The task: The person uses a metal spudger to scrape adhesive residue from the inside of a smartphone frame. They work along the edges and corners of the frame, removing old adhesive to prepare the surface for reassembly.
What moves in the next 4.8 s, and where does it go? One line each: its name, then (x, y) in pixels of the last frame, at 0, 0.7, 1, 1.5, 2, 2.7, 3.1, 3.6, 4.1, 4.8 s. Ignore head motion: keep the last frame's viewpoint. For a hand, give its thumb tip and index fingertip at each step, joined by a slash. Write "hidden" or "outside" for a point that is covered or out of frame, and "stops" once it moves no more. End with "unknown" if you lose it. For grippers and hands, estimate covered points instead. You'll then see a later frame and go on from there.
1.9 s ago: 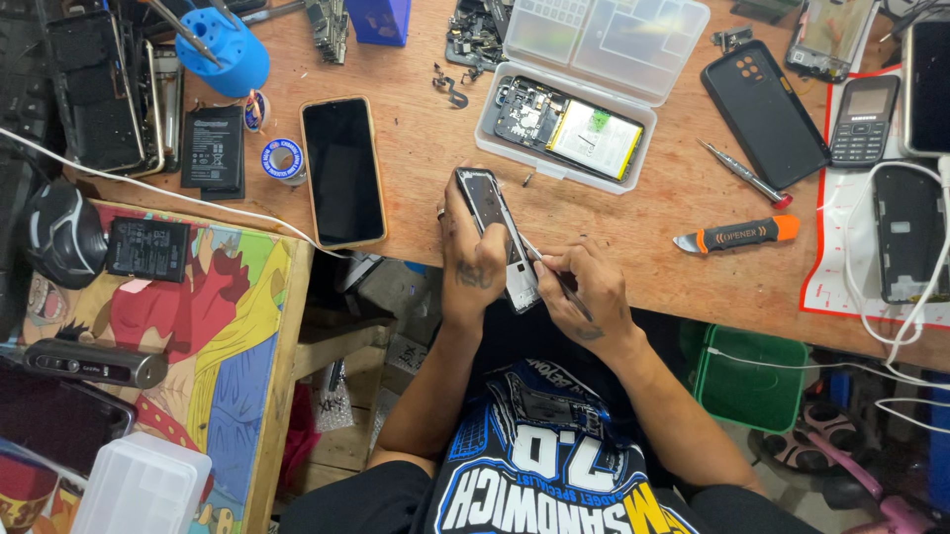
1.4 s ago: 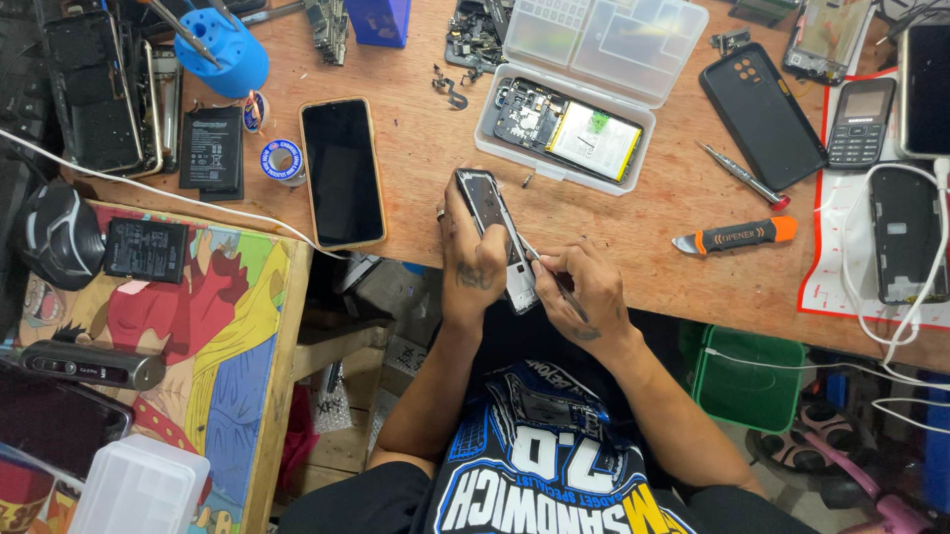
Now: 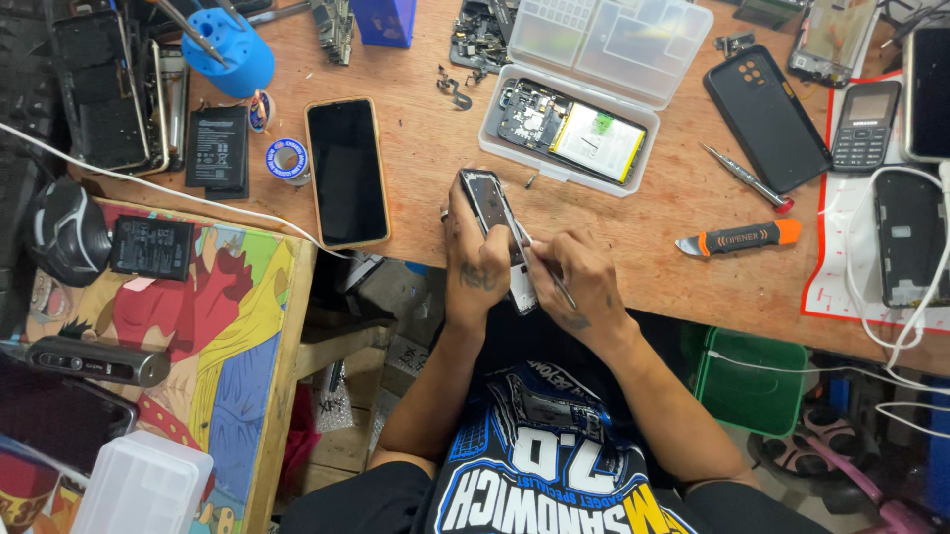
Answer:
black and silver smartphone frame: (502, 242) (503, 242) (502, 242) (507, 264) (512, 277) (505, 273) (505, 275) (505, 272) (517, 295) (522, 305)
thin metal spudger: (551, 271) (546, 257) (535, 235) (574, 244) (575, 287) (548, 294) (548, 291) (547, 264) (581, 277) (585, 311)
left hand: (505, 231)/(487, 199) (497, 229)/(480, 190) (491, 230)/(474, 176) (499, 264)/(492, 177) (506, 275)/(490, 186) (512, 260)/(498, 249) (502, 261)/(481, 216) (496, 268)/(479, 202) (506, 295)/(500, 206) (512, 308)/(502, 214)
right hand: (531, 252)/(542, 254) (532, 245)/(546, 249) (516, 221)/(527, 218) (556, 237)/(562, 228) (555, 273)/(569, 267) (528, 273)/(535, 267) (527, 274)/(537, 271) (528, 256)/(539, 252) (561, 268)/(573, 255) (562, 294)/(569, 273)

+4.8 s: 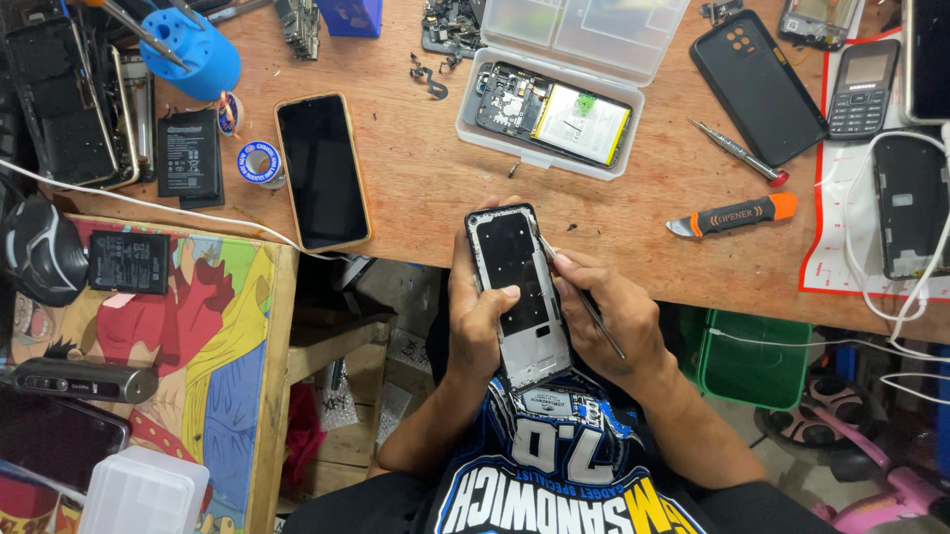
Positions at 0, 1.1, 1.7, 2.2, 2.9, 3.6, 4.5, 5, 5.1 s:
black and silver smartphone frame: (518, 294) (510, 304) (510, 288) (524, 299) (534, 302) (509, 312) (484, 257) (465, 203) (468, 203)
thin metal spudger: (582, 297) (648, 271) (676, 255) (617, 283) (583, 290) (662, 262) (610, 268) (617, 294) (590, 289)
left hand: (508, 297)/(493, 202) (491, 303)/(496, 204) (486, 293)/(496, 191) (513, 301)/(509, 202) (527, 309)/(516, 209) (472, 279)/(517, 214) (515, 251)/(483, 194) (399, 200)/(497, 168) (393, 205)/(501, 172)
right hand: (558, 281)/(564, 259) (636, 265)/(628, 248) (667, 245)/(659, 232) (594, 263)/(595, 256) (563, 269)/(569, 258) (632, 304)/(640, 222) (566, 250)/(574, 229) (589, 289)/(578, 259) (582, 291)/(582, 252)

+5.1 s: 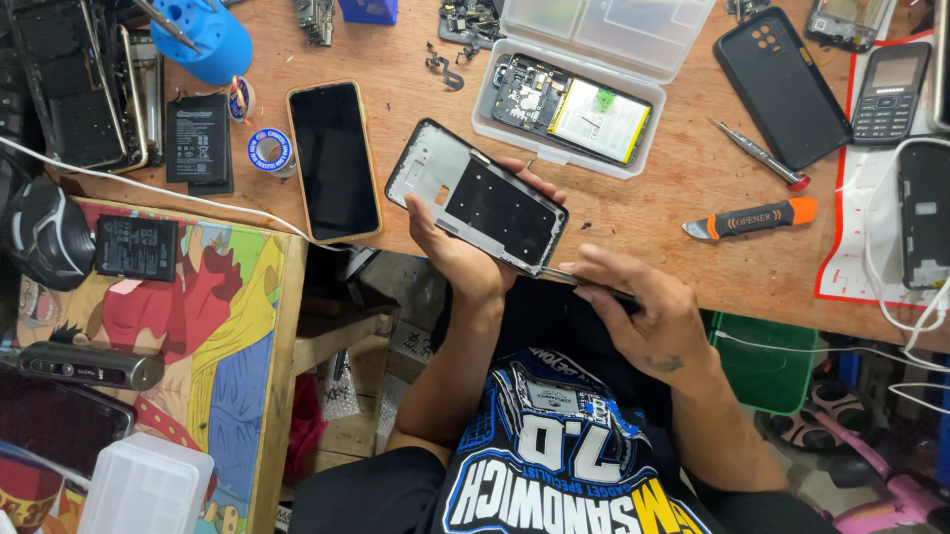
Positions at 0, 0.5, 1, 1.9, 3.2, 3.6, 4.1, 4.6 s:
black and silver smartphone frame: (477, 197) (483, 201) (485, 201) (485, 206) (532, 216) (526, 216) (518, 210) (483, 201)
thin metal spudger: (597, 288) (577, 284) (573, 285) (582, 284) (583, 265) (582, 268) (575, 270) (568, 288)
left hand: (400, 197)/(511, 166) (403, 202)/(517, 173) (410, 205)/(518, 173) (403, 207)/(518, 176) (472, 164)/(554, 178) (465, 164)/(549, 177) (449, 163)/(547, 181) (404, 220)/(511, 173)
right hand: (588, 289)/(590, 250) (577, 288)/(552, 269) (578, 295)/(546, 269) (573, 285)/(561, 267) (574, 277)/(538, 257) (572, 276)/(533, 252) (564, 281)/(541, 260) (557, 290)/(547, 271)

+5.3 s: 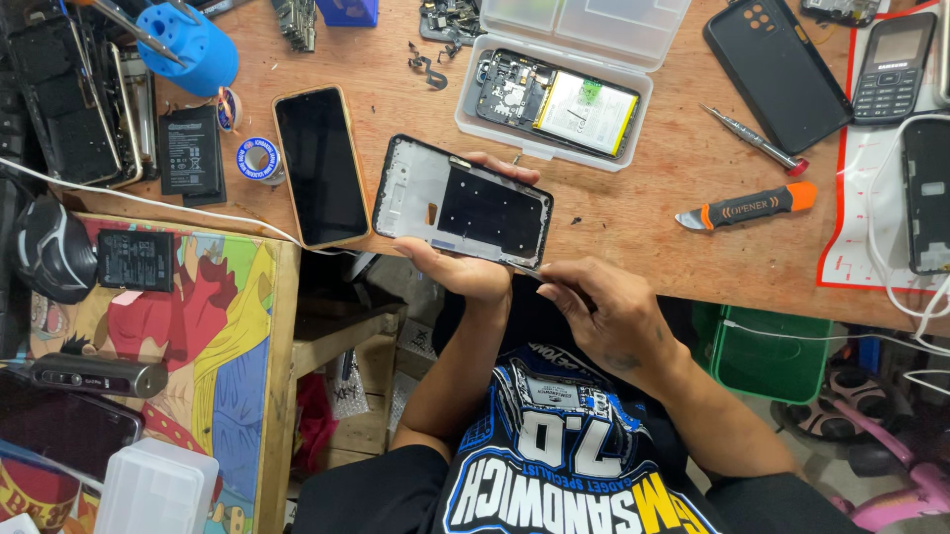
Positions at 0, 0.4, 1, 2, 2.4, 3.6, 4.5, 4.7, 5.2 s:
black and silver smartphone frame: (463, 203) (460, 206) (463, 204) (464, 206) (457, 212) (457, 217) (479, 192) (484, 189) (494, 183)
thin metal spudger: (568, 288) (566, 292) (570, 285) (567, 294) (564, 289) (567, 287) (576, 268) (583, 260) (597, 264)
left hand: (388, 243)/(476, 160) (384, 251)/(473, 159) (384, 241)/(479, 161) (390, 252)/(479, 163) (389, 264)/(465, 163) (390, 267)/(462, 166) (408, 224)/(490, 156) (412, 214)/(487, 153) (422, 206)/(512, 137)
right hand: (541, 291)/(548, 269) (535, 293)/(545, 273) (543, 287)/(550, 271) (539, 305)/(550, 269) (545, 289)/(542, 263) (536, 289)/(546, 275) (545, 274)/(561, 258) (559, 266)/(575, 243) (579, 267)/(584, 252)

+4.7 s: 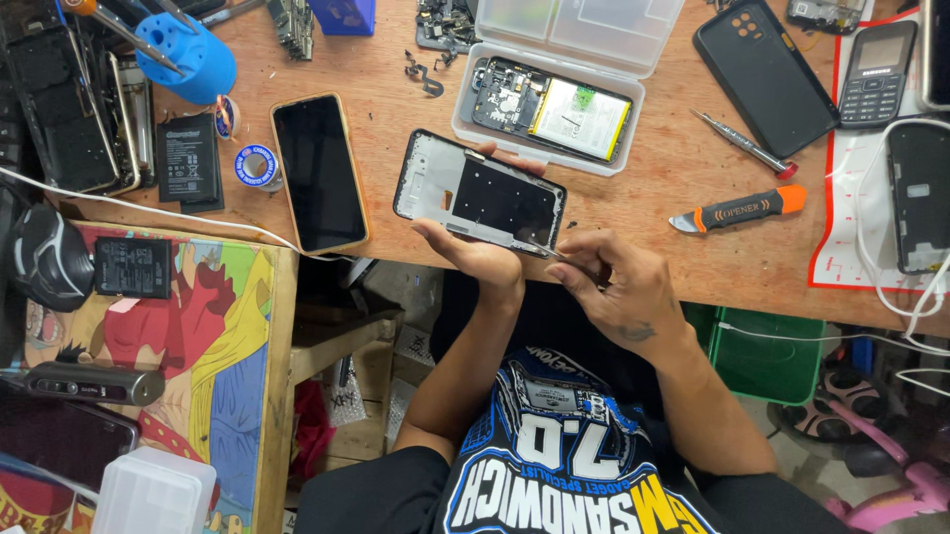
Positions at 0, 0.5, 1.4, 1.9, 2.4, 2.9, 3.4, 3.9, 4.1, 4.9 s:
black and silver smartphone frame: (479, 194) (490, 188) (507, 184) (518, 192) (522, 192) (527, 190) (524, 193) (527, 192) (520, 188) (515, 191)
thin metal spudger: (579, 264) (593, 268) (604, 273) (631, 251) (620, 261) (618, 270) (613, 267) (613, 262) (609, 259) (603, 269)
left hand: (408, 220)/(483, 159) (418, 212)/(507, 143) (432, 178)/(535, 145) (442, 150)/(557, 164) (450, 148)/(556, 166) (457, 142)/(566, 168) (455, 144)/(559, 170) (457, 143)/(565, 171) (451, 141)/(553, 165) (446, 145)/(541, 155)
right hand: (555, 271)/(571, 248) (575, 271)/(579, 256) (583, 279)/(577, 262) (630, 256)/(614, 247) (609, 266)/(593, 254) (611, 280)/(596, 267) (598, 273)/(602, 255) (603, 268)/(587, 260) (604, 267)/(584, 254) (583, 276)/(585, 260)

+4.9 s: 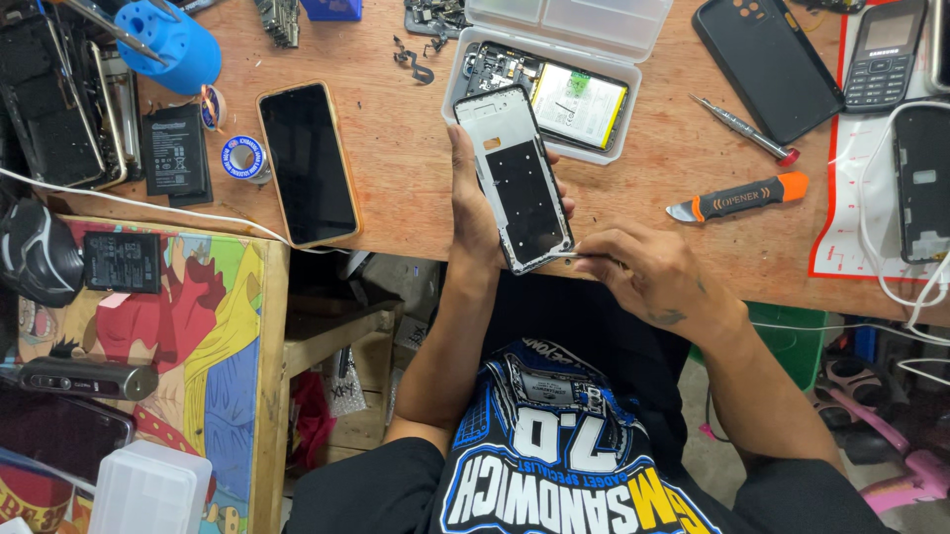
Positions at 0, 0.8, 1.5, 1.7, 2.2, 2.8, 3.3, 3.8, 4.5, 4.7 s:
black and silver smartphone frame: (514, 179) (488, 213) (478, 206) (472, 204) (475, 201) (485, 195) (499, 191) stops
left hand: (443, 134)/(539, 143) (431, 231)/(499, 181) (408, 213)/(479, 170) (400, 211)/(483, 171) (398, 198)/(481, 163) (410, 172)/(486, 146) (433, 155)/(516, 152) (436, 151)/(530, 160) stops
right hand: (582, 266)/(584, 249) (578, 263)/(578, 249) (567, 253)/(562, 229) (566, 252)/(561, 227) (572, 248)/(573, 225) (583, 246)/(587, 233) (587, 249)/(584, 237) (591, 251)/(590, 236) (580, 252)/(586, 242) (583, 247)/(582, 241)

